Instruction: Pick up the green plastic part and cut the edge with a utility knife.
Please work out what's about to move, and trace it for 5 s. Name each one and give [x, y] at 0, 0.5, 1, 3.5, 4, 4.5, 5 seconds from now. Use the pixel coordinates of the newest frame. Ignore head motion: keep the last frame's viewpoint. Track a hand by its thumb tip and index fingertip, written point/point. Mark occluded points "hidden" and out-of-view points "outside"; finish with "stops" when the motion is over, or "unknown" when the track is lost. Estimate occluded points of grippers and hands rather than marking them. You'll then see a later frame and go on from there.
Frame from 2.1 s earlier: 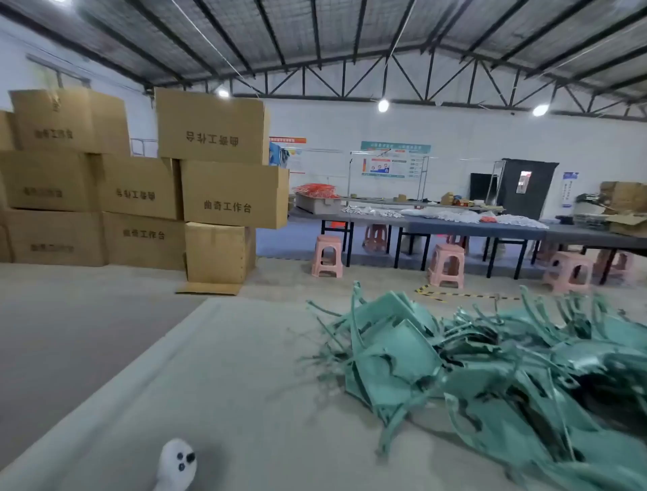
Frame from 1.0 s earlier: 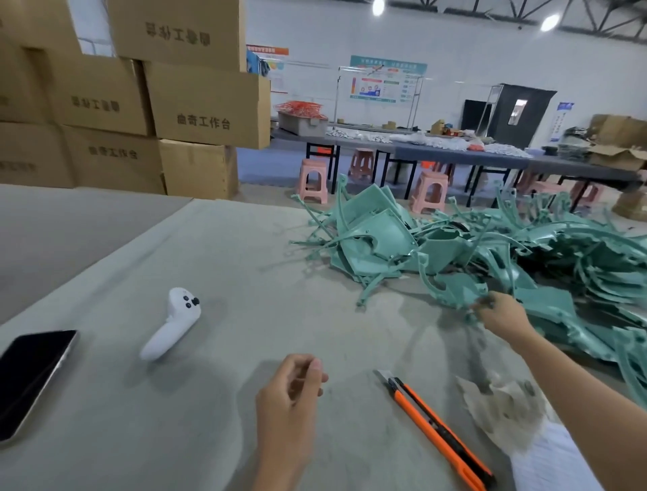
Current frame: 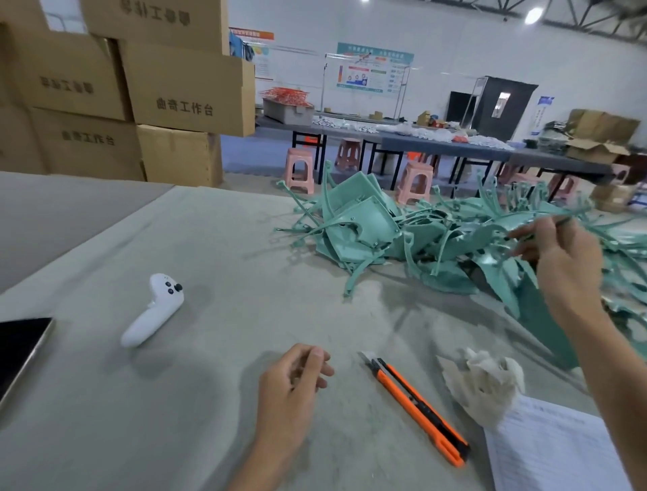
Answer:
green plastic panel with curved arm: [516, 243] hidden hidden hidden hidden [318, 352] [357, 371]
orange utility knife: [420, 410] [420, 410] [420, 410] [420, 410] [420, 410] [418, 380] [438, 389]
white sheet of paper: [554, 447] [554, 447] [554, 447] hidden [631, 302] stops

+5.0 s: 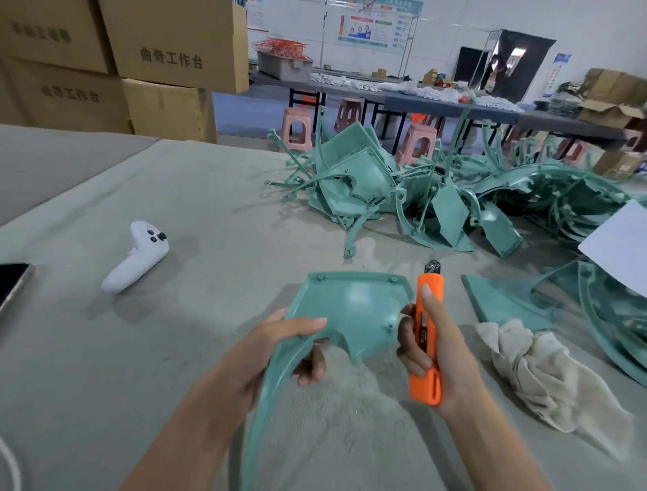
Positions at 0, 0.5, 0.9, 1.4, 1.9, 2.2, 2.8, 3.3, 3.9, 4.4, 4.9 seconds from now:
green plastic panel with curved arm: [344, 312] [496, 220] [340, 282] [320, 276] [313, 277] [302, 277] [320, 283] [364, 290] [386, 277] [386, 290] [375, 287]
orange utility knife: [428, 336] [537, 313] [389, 340] [421, 321] [474, 315] [483, 312] [436, 333] [440, 331] [450, 334] [454, 331] [461, 334]
left hand: [330, 328]/[330, 328] [238, 265]/[263, 264] [298, 282]/[317, 276] [312, 297]/[303, 271] [295, 290]/[292, 269] [282, 286]/[281, 268] [312, 306]/[313, 277] [351, 327]/[354, 304] [343, 321]/[353, 311] [338, 313]/[347, 299] [335, 312]/[338, 304]
right hand: [415, 290]/[402, 318] [517, 268]/[517, 295] [387, 341]/[356, 309] [387, 304]/[387, 279] [476, 283]/[443, 282] [465, 287]/[464, 284] [407, 308]/[390, 298] [404, 307]/[413, 320] [426, 297]/[428, 309] [427, 295]/[425, 304] [454, 293]/[431, 303]

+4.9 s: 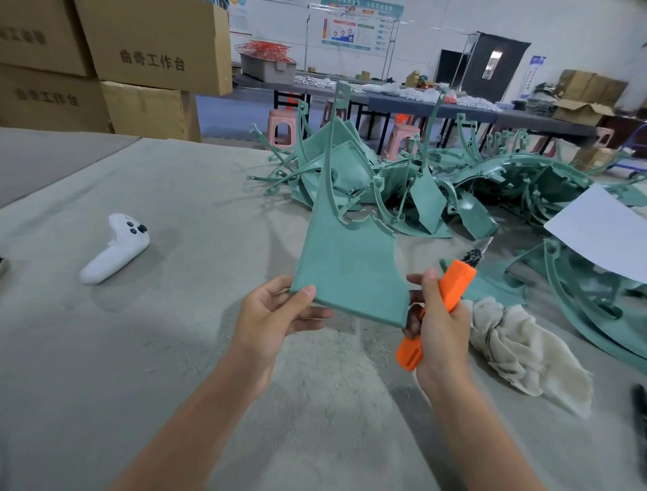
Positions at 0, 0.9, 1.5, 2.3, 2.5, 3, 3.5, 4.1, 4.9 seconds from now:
green plastic panel with curved arm: [351, 265] [371, 267] [364, 266] [278, 276] [272, 268] [278, 274] [277, 275] [291, 281] [309, 287]
orange utility knife: [438, 312] [443, 309] [432, 303] [365, 308] [348, 313] [346, 319] [348, 319] [350, 318] [384, 289]
left hand: [312, 289]/[316, 282] [359, 310]/[333, 333] [366, 312]/[367, 316] [293, 279]/[295, 288] [294, 280]/[292, 291] [296, 281]/[293, 297] [299, 282]/[299, 294] [305, 288]/[305, 297] [329, 309]/[324, 313]
right hand: [426, 268]/[405, 278] [415, 272]/[421, 291] [406, 264]/[398, 267] [335, 311]/[346, 298] [336, 315]/[348, 329] [330, 319]/[355, 337] [328, 320]/[359, 336] [333, 315]/[360, 335] [372, 281]/[387, 313]

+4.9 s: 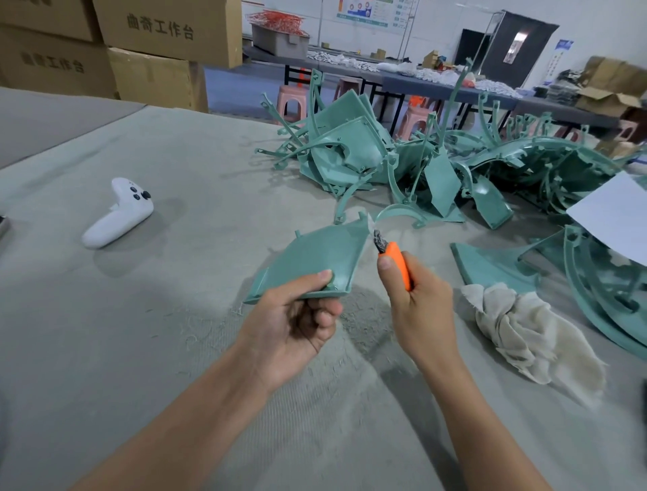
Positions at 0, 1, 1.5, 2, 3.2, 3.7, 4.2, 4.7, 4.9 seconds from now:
green plastic panel with curved arm: [318, 258] [319, 257] [321, 258] [315, 250] [342, 260] [339, 260] [357, 261] [308, 252] [307, 253]
orange utility knife: [395, 266] [401, 272] [417, 257] [391, 275] [460, 251] [447, 277] [449, 276] [401, 268] [374, 278]
left hand: [338, 283]/[332, 286] [335, 281]/[331, 287] [343, 294]/[330, 302] [336, 276]/[327, 283] [352, 302]/[363, 303] [357, 303]/[363, 317] [388, 341]/[345, 222] [273, 277]/[299, 233] [288, 278]/[302, 234]
right hand: [384, 257]/[397, 292] [385, 264]/[405, 292] [402, 248]/[415, 279] [376, 268]/[401, 296] [459, 232]/[451, 276] [416, 244]/[421, 268] [415, 245]/[418, 264] [398, 257]/[370, 277] [357, 278]/[374, 298]

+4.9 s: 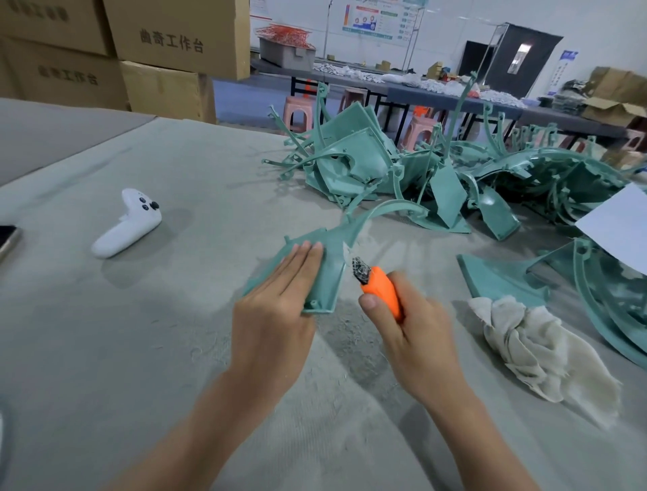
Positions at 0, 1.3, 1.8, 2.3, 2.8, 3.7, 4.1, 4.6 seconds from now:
green plastic panel with curved arm: [313, 265] [340, 278] [328, 276] [323, 277] [324, 278] [332, 285] [325, 272] [324, 275]
orange utility knife: [381, 292] [449, 273] [394, 286] [390, 290] [400, 289] [438, 275] [504, 273] [406, 281]
left hand: [294, 291]/[308, 246] [311, 309]/[335, 258] [304, 308]/[323, 254] [301, 303]/[320, 255] [297, 304]/[321, 258] [301, 299]/[330, 262] [293, 295]/[323, 243] [294, 295]/[318, 252]
right hand: [363, 292]/[381, 311] [433, 259]/[445, 301] [373, 284]/[401, 312] [370, 287]/[399, 316] [380, 286]/[406, 317] [421, 263]/[443, 308] [495, 255]/[494, 302] [388, 274]/[410, 308]

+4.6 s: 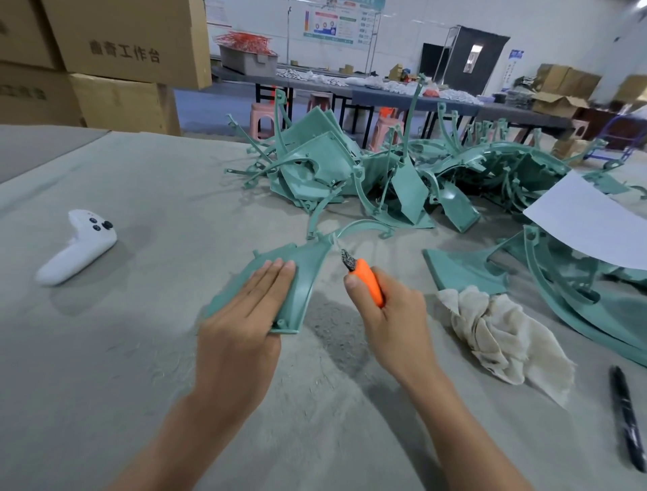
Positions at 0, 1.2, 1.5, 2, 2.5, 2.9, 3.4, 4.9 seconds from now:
green plastic panel with curved arm: [283, 283] [289, 277] [294, 279] [287, 285] [282, 274] [281, 278] [276, 272] [289, 283]
orange utility knife: [366, 281] [368, 269] [364, 272] [398, 266] [422, 260] [363, 279] [381, 272] [387, 270]
left hand: [253, 306]/[276, 260] [258, 308]/[275, 261] [260, 315]/[279, 264] [265, 327]/[292, 264] [254, 315]/[275, 256] [251, 302]/[273, 255] [250, 308]/[272, 249] [264, 318]/[292, 265]
right hand: [347, 277]/[373, 307] [351, 266]/[354, 295] [351, 269]/[370, 297] [386, 261]/[402, 295] [412, 250]/[408, 290] [346, 277]/[370, 302] [368, 266]/[387, 301] [374, 263]/[392, 299]

